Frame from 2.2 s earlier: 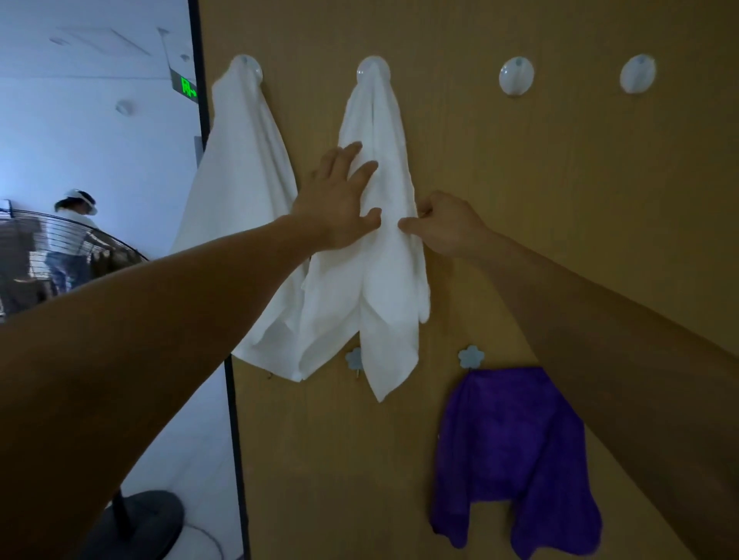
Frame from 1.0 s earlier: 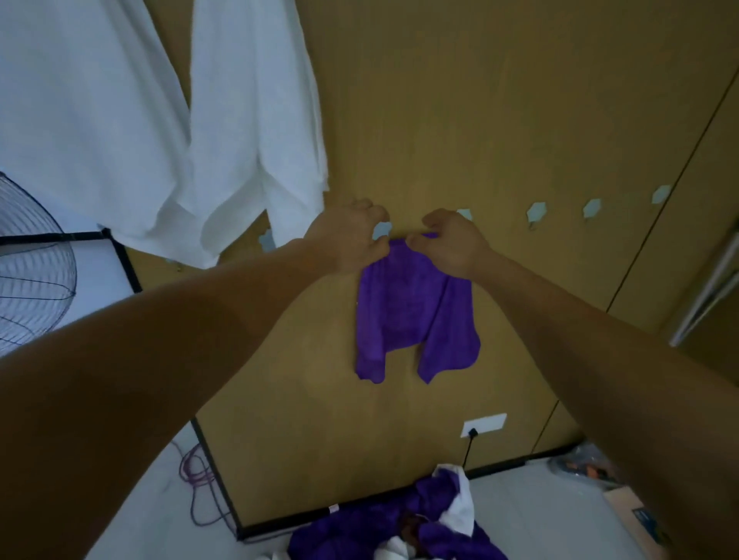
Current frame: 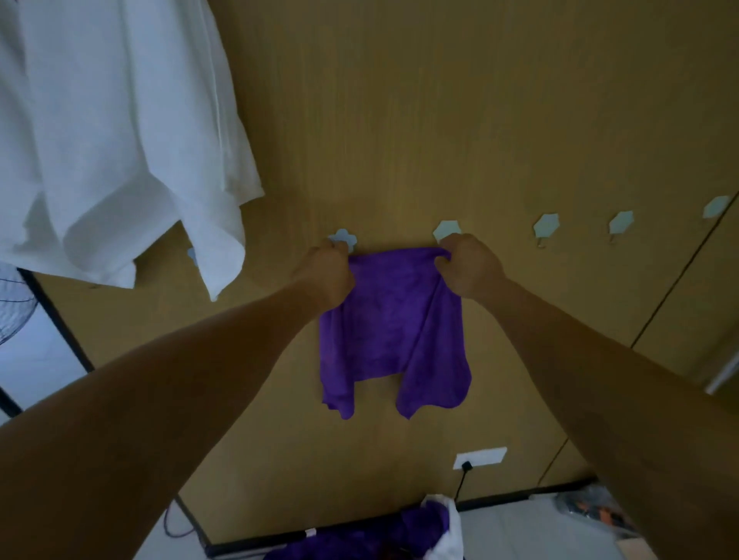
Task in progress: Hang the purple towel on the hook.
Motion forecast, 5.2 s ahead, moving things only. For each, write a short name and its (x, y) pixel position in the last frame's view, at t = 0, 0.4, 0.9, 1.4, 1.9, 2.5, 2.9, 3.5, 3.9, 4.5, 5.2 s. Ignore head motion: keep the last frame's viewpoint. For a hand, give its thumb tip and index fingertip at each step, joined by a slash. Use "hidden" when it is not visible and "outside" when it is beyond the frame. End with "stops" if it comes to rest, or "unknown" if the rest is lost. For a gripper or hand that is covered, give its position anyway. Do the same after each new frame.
purple towel: (393, 323) (391, 322) (393, 312) (391, 420) (260, 474) outside outside outside outside outside outside
left hand: (345, 275)/(344, 245) (338, 272)/(345, 239) (361, 260)/(364, 267) (348, 281)/(356, 287) (252, 312)/(263, 320) (63, 349)/(49, 362) (61, 314)/(76, 319) (63, 275)/(74, 269) (84, 290)/(87, 302) (92, 315)/(103, 308) (210, 464)/(210, 448)
right hand: (440, 257)/(440, 246) (445, 262)/(454, 252) (448, 250)/(448, 254) (399, 294)/(408, 287) (262, 305)/(269, 317) (104, 328)/(101, 340) (87, 308)/(88, 315) (102, 276)/(110, 279) (114, 289)/(128, 301) (121, 309)/(124, 307) (224, 456)/(236, 438)

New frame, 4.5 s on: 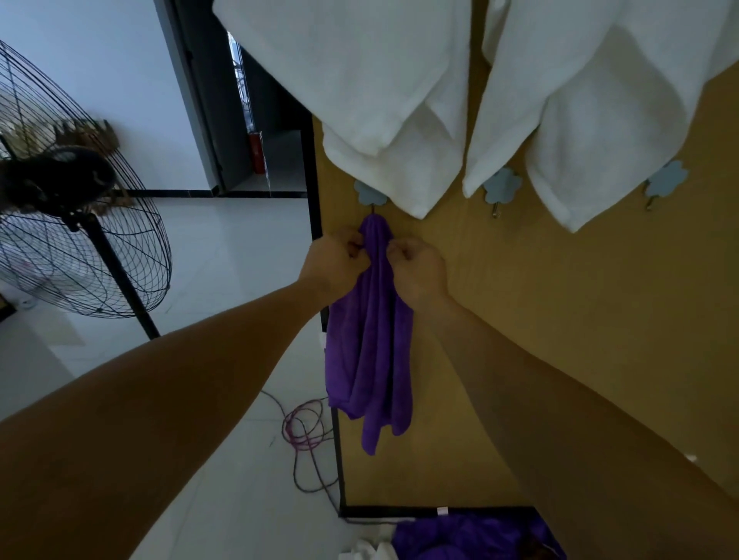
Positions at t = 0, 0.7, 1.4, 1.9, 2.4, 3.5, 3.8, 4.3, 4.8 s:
purple towel: (371, 335) (410, 287) stops
purple towel: (427, 539) (427, 539) (427, 539) outside outside (514, 459) (539, 509) (527, 483) (536, 438)
left hand: (362, 249)/(364, 245) (475, 426)/(457, 409) (473, 526)/(458, 509) outside/(431, 547) outside/(444, 544) (576, 418)/(574, 394) (655, 437)/(675, 409) (615, 395)/(591, 379) (540, 376)/(537, 363)
right hand: (396, 245)/(388, 245) (484, 419)/(481, 402) (495, 521)/(489, 509) outside/(450, 534) (467, 536)/(465, 548) (611, 432)/(631, 452) (650, 470)/(604, 361) (664, 490)/(650, 459) (657, 412)/(694, 398)

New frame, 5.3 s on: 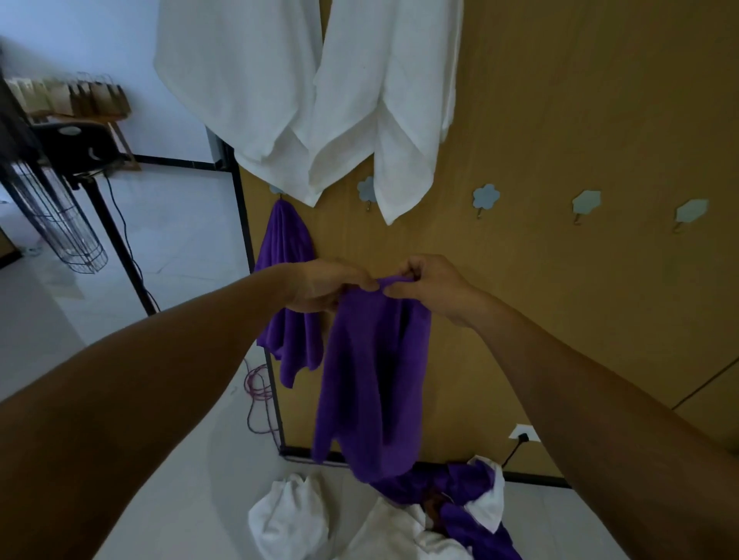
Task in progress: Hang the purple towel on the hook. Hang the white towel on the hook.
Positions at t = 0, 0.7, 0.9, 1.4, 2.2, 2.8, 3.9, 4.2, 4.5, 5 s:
purple towel: (374, 375) (351, 312) (346, 295) (357, 286) (352, 294) (355, 293) (370, 278) stops
white towel: (289, 520) (289, 520) (289, 520) (289, 520) (289, 520) (289, 520) (289, 520) (289, 520) (289, 520) (320, 514)
left hand: (377, 294)/(383, 299) (361, 247)/(363, 253) (352, 223)/(358, 230) (349, 198)/(354, 199) (353, 226)/(347, 218) (339, 280)/(334, 284) (302, 474)/(298, 459) (300, 515)/(295, 502) (298, 522)/(294, 510) (316, 524)/(307, 487)
right hand: (382, 291)/(388, 284) (380, 244)/(377, 250) (375, 229)/(385, 244) (392, 215)/(392, 216) (383, 229)/(385, 236) (386, 272)/(391, 272) (318, 467)/(324, 458) (317, 505)/(323, 501) (306, 526)/(324, 514) (322, 487)/(320, 497)

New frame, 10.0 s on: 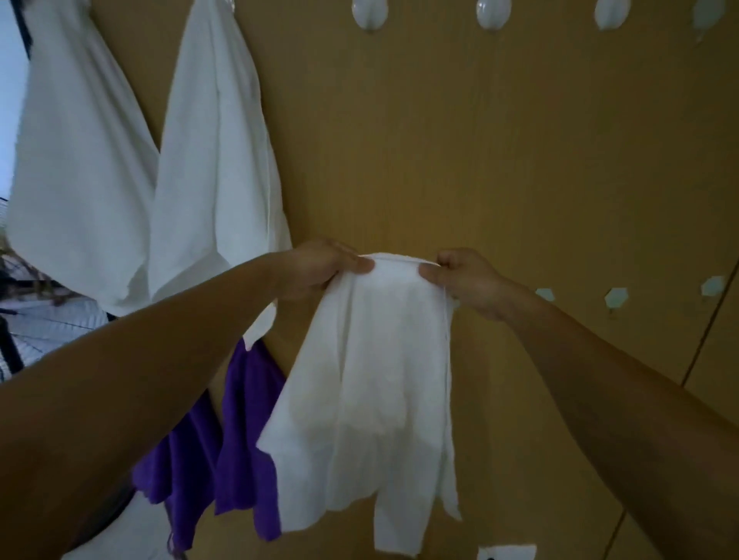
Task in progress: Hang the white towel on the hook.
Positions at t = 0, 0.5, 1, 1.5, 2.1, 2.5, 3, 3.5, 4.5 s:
white towel: (375, 393) (385, 231) (363, 135) (372, 174) (374, 195) (358, 195) (367, 193) stops
left hand: (375, 266)/(374, 275) (363, 68)/(364, 85) outside (354, 38)/(346, 51) (355, 54)/(351, 22) (353, 74)/(349, 14) (365, 94)/(351, 39) (359, 159)/(344, 109) outside
right hand: (420, 267)/(438, 277) (399, 69)/(397, 89) outside (385, 25)/(394, 40) (388, 65)/(391, 53) (384, 68)/(392, 62) (376, 86)/(388, 69) (387, 147)/(403, 127) outside

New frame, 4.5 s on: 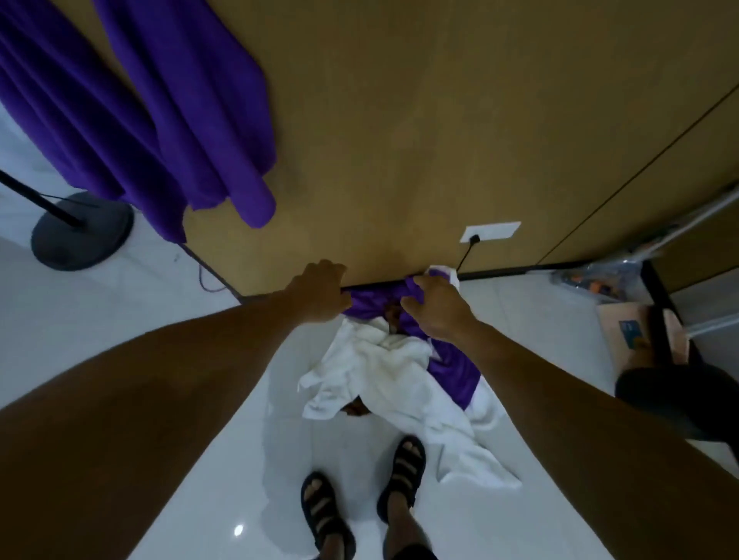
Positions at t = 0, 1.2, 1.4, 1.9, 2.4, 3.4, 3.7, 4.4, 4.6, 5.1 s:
white towel: (421, 398) (409, 377) (416, 362) (433, 277) (602, 58) hidden hidden hidden hidden hidden
left hand: (349, 295)/(342, 265) (403, 375)/(409, 349) (413, 355)/(407, 353) (401, 245)/(398, 235) outside unknown
right hand: (403, 299)/(417, 283) (408, 375)/(409, 372) (412, 357)/(416, 353) (463, 273)/(463, 259) outside/(562, 11) unknown

